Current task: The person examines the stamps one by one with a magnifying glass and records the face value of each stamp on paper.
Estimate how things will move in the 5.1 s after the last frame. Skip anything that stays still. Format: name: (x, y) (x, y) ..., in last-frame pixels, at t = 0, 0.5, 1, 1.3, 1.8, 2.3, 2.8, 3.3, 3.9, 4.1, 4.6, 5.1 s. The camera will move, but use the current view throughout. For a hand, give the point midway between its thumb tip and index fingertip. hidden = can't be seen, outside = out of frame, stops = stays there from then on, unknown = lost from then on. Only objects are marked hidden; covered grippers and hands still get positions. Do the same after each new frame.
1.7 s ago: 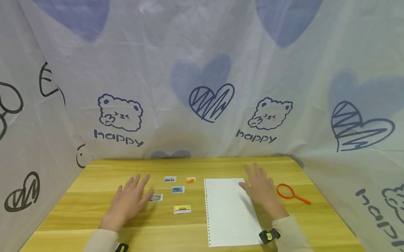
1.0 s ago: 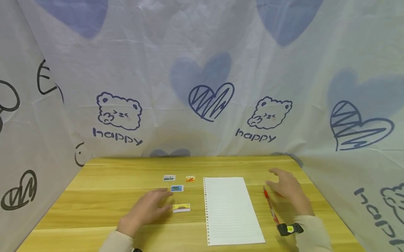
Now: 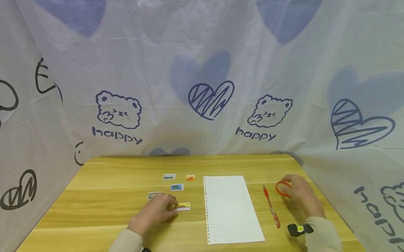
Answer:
orange-red magnifying glass: (290, 193) (290, 193) (290, 192) (291, 192) (292, 193) (291, 192) (285, 188) (266, 180) (245, 182) (239, 183) (228, 185) (218, 188)
right hand: (275, 182) (281, 184) (284, 187) (285, 188) (290, 189) (291, 193) (285, 187) (266, 180) (247, 180) (241, 181) (231, 183) (223, 185)

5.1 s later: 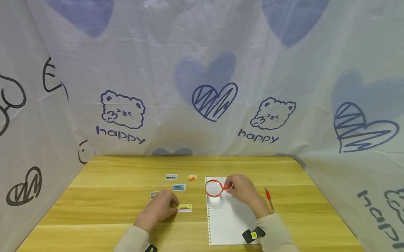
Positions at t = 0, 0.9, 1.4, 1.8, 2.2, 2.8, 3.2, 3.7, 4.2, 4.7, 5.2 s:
orange-red magnifying glass: (221, 188) (206, 195) (201, 200) (199, 202) (198, 203) (198, 203) (198, 202) (208, 195) (224, 189) (241, 187) (254, 186)
right hand: (225, 187) (211, 192) (206, 196) (204, 198) (203, 198) (203, 199) (203, 198) (212, 192) (227, 188) (243, 186) (256, 186)

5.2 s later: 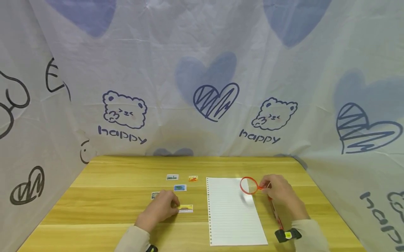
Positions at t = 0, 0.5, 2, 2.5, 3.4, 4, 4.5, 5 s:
orange-red magnifying glass: (256, 187) (271, 188) (286, 189) (289, 191) (294, 195) stops
right hand: (257, 186) (271, 188) (285, 189) (288, 191) (293, 195) stops

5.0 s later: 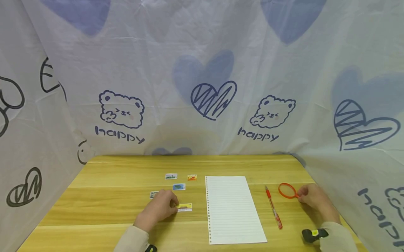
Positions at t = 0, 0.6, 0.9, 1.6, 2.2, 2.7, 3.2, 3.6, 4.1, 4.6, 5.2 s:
red pen: (273, 208) (273, 208) (273, 208) (273, 208) (273, 208) (273, 208) (271, 208) (268, 208) (266, 207) (266, 206) (266, 197)
left hand: (179, 204) (179, 204) (181, 203) (202, 200) (207, 204) stops
right hand: (293, 193) (285, 185) (280, 185) (266, 190) (264, 194) (264, 195) (264, 196) (263, 196) (262, 196) (263, 196) (261, 190)

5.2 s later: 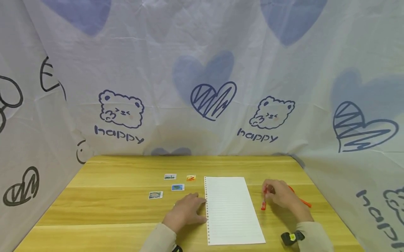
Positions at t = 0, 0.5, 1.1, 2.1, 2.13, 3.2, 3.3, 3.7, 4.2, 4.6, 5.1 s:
red pen: (264, 198) (266, 193) (260, 175) (246, 181) (246, 182) (235, 185) (234, 186) (231, 188) stops
right hand: (260, 191) (256, 187) (249, 183) (232, 186) (231, 186) (218, 190) (217, 191) (214, 194) stops

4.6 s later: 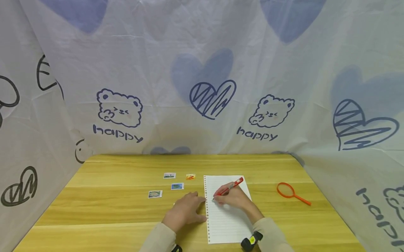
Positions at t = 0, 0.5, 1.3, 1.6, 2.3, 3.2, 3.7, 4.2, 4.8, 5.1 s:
red pen: (229, 188) (228, 189) (228, 189) (228, 188) (229, 188) (231, 188) (231, 188) (230, 188) (237, 183) (241, 182)
right hand: (213, 194) (212, 194) (213, 195) (213, 194) (214, 195) (215, 194) (215, 194) (216, 195) (221, 188) (225, 186)

